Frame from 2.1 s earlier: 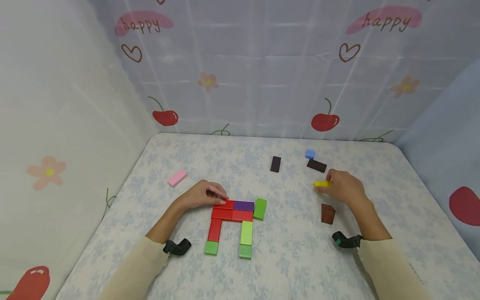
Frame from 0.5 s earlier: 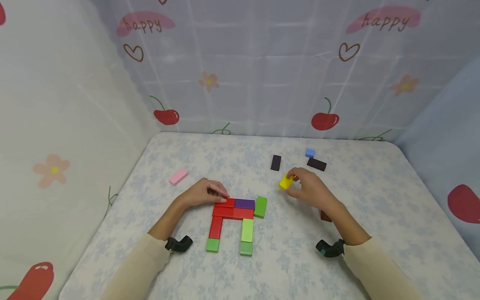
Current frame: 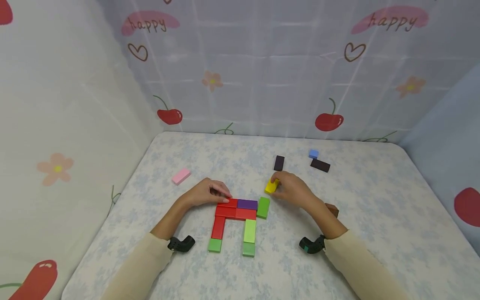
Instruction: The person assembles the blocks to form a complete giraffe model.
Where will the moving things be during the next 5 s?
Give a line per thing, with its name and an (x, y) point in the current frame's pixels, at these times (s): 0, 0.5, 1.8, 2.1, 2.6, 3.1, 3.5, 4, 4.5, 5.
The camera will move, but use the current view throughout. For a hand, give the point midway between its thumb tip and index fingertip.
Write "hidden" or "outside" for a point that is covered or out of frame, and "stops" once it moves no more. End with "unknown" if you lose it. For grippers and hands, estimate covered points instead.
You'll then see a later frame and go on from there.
dark brown rectangular block: (279, 163) (279, 163) (279, 163) (279, 163) (279, 163) (279, 163) (278, 164) (275, 170) stops
right hand: (274, 189) (276, 181) (271, 188) (274, 184) (285, 166) (282, 163) (281, 165) (278, 170) stops

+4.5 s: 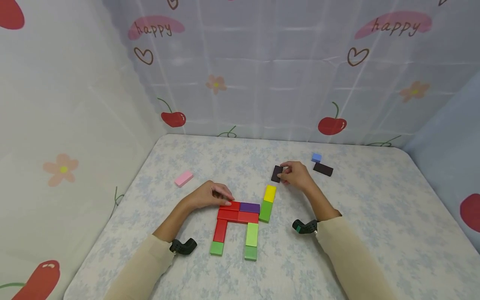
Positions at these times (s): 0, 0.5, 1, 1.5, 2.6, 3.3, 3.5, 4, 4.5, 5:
right hand: (282, 170) (280, 173) (279, 175) (279, 176) (279, 177) (283, 169) (291, 161) (318, 151) (328, 166) (323, 172)

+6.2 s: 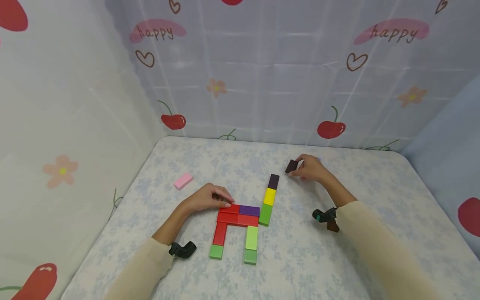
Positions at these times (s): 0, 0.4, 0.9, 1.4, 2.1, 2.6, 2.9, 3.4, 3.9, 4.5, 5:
dark brown rectangular block: (292, 167) (289, 166) (284, 167) (279, 167) stops
right hand: (295, 169) (292, 167) (287, 166) (282, 165) (280, 166) (280, 167) (283, 164) (303, 158) (317, 158) (321, 161) (313, 162)

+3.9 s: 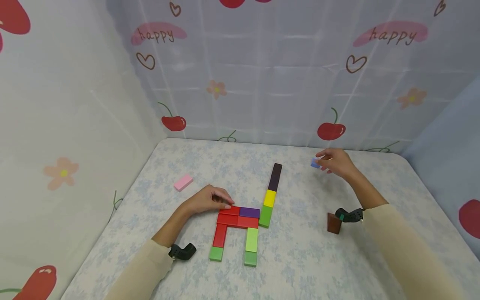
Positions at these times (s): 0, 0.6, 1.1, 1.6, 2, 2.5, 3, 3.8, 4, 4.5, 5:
small blue block: (315, 163) (316, 162) (308, 162) (294, 159) (292, 161) (287, 159) (281, 159) stops
right hand: (317, 159) (321, 163) (313, 163) (298, 161) (295, 161) (290, 159) (285, 160) (284, 160) (284, 160) (286, 157) (306, 166)

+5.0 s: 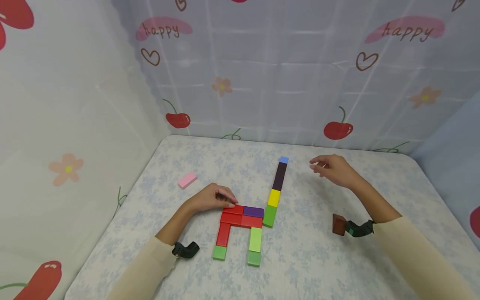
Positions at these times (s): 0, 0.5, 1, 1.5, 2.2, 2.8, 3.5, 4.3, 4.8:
reddish-brown trapezoid block: (339, 224) (339, 224) (339, 227) (334, 224) (337, 217) (324, 188) (309, 170) (298, 162) (296, 162)
right hand: (312, 166) (333, 195) (336, 221) (334, 220) (339, 218) (326, 189) (313, 170) (301, 160) (301, 161)

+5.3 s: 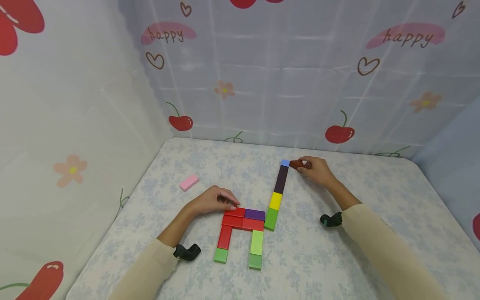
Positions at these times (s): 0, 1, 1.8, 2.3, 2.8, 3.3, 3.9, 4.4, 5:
left hand: (239, 207) (238, 207) (238, 208) (238, 208) (238, 207) (239, 207) (238, 207) (235, 198) (198, 175)
right hand: (301, 164) (302, 165) (307, 168) (312, 173) (301, 187) (281, 208) (275, 218) stops

